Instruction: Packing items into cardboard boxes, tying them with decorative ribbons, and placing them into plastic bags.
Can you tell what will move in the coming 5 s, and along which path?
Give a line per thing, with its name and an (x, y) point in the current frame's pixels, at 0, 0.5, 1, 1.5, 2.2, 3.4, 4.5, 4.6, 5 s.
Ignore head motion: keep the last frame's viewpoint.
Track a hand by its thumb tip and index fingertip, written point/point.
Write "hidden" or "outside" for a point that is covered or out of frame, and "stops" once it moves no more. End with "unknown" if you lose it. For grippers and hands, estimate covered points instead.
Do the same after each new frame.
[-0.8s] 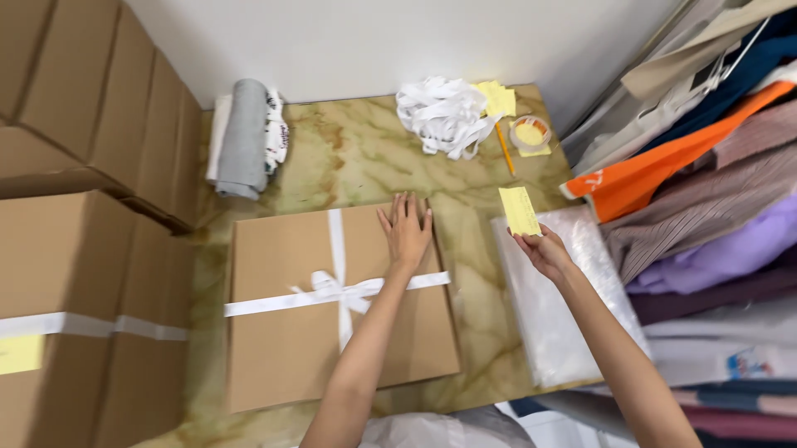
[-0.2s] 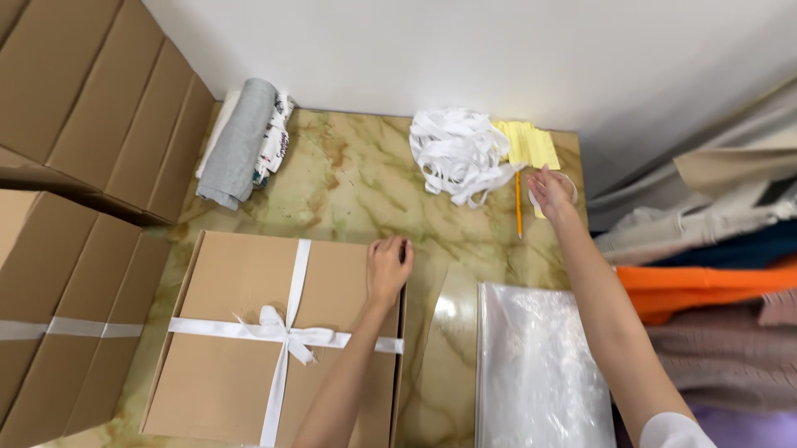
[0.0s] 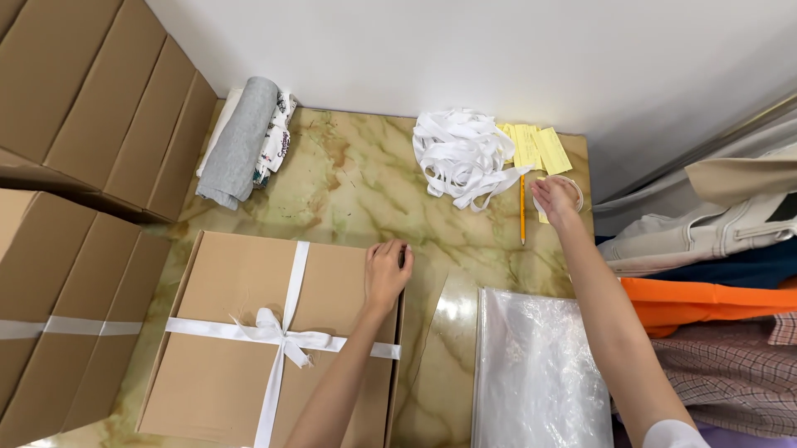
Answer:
white ribbon: (281, 337) (281, 337) (267, 345) (272, 353) (270, 353) (265, 348) (255, 349) (265, 344) (252, 351)
left hand: (408, 249)/(408, 247) (404, 246)/(404, 245) (310, 294)/(313, 290) (269, 346)/(269, 333) (268, 340)/(273, 336) (258, 346)/(253, 337) (248, 338)/(238, 321) (276, 354)/(262, 331) (272, 351)/(251, 333)
right hand: (546, 176)/(550, 176) (549, 210)/(549, 205) (512, 302)/(512, 289) (363, 330)/(365, 317) (245, 377)/(245, 372) (297, 360)/(304, 361) (295, 326)/(306, 313) (285, 319)/(301, 307) (317, 316)/(308, 315)

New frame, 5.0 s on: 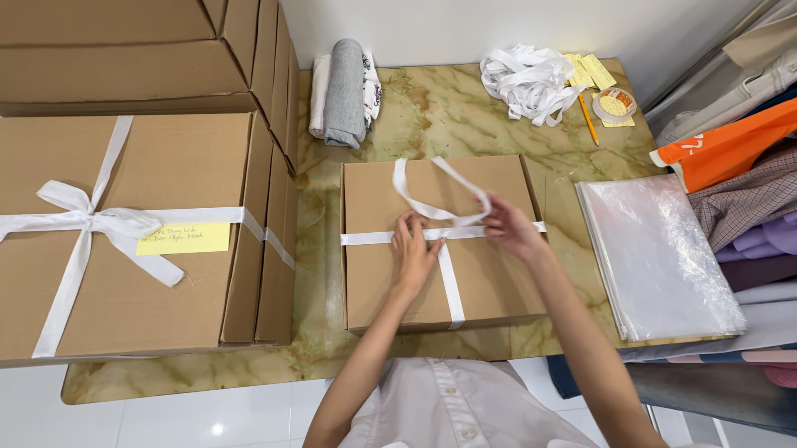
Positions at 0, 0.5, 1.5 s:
white ribbon: (441, 233) (445, 231) (458, 196)
left hand: (444, 242)/(426, 227) (428, 233)/(424, 226) (378, 189)/(366, 212)
right hand: (488, 195)/(478, 198) (535, 218)/(539, 210) (547, 172)/(556, 193)

